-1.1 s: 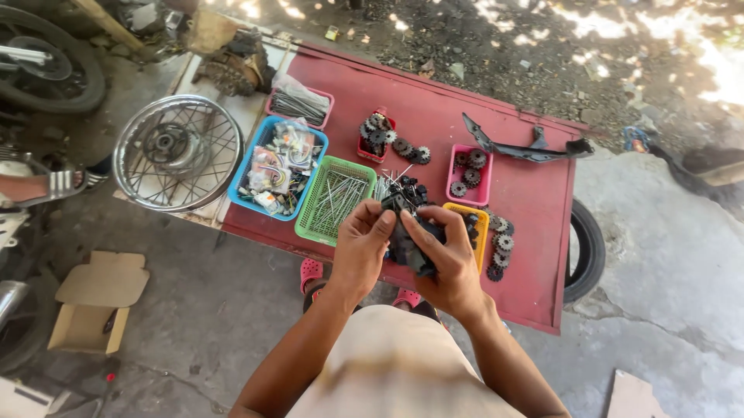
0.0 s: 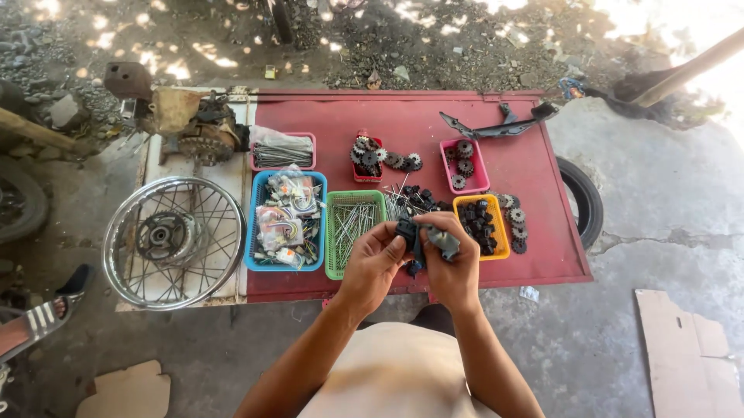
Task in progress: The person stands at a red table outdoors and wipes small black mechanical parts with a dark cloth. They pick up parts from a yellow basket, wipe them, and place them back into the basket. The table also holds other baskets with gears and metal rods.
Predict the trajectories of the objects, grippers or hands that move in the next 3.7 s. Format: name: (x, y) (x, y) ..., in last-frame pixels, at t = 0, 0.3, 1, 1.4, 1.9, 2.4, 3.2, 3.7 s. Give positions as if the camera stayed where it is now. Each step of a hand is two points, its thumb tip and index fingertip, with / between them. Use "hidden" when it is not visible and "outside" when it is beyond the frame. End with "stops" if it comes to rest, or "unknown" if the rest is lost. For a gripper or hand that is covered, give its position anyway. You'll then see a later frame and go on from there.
dark cloth: (435, 240) (449, 227) (499, 228) (470, 235) (438, 244) (458, 233) (510, 214) (440, 222)
small black mechanical part: (406, 230) (417, 220) (460, 226) (433, 231) (406, 232) (427, 234) (476, 233) (409, 217)
left hand: (400, 235)/(410, 231) (412, 222)/(422, 216) (458, 233)/(462, 230) (450, 246)/(430, 228) (407, 245)/(410, 219) (430, 241)/(431, 219) (482, 241)/(469, 219) (411, 221)/(410, 203)
right hand: (419, 230)/(414, 221) (432, 224)/(428, 211) (486, 226)/(478, 214) (451, 233)/(445, 221) (414, 242)/(421, 228) (436, 231)/(436, 221) (490, 203)/(488, 210) (420, 219)/(419, 210)

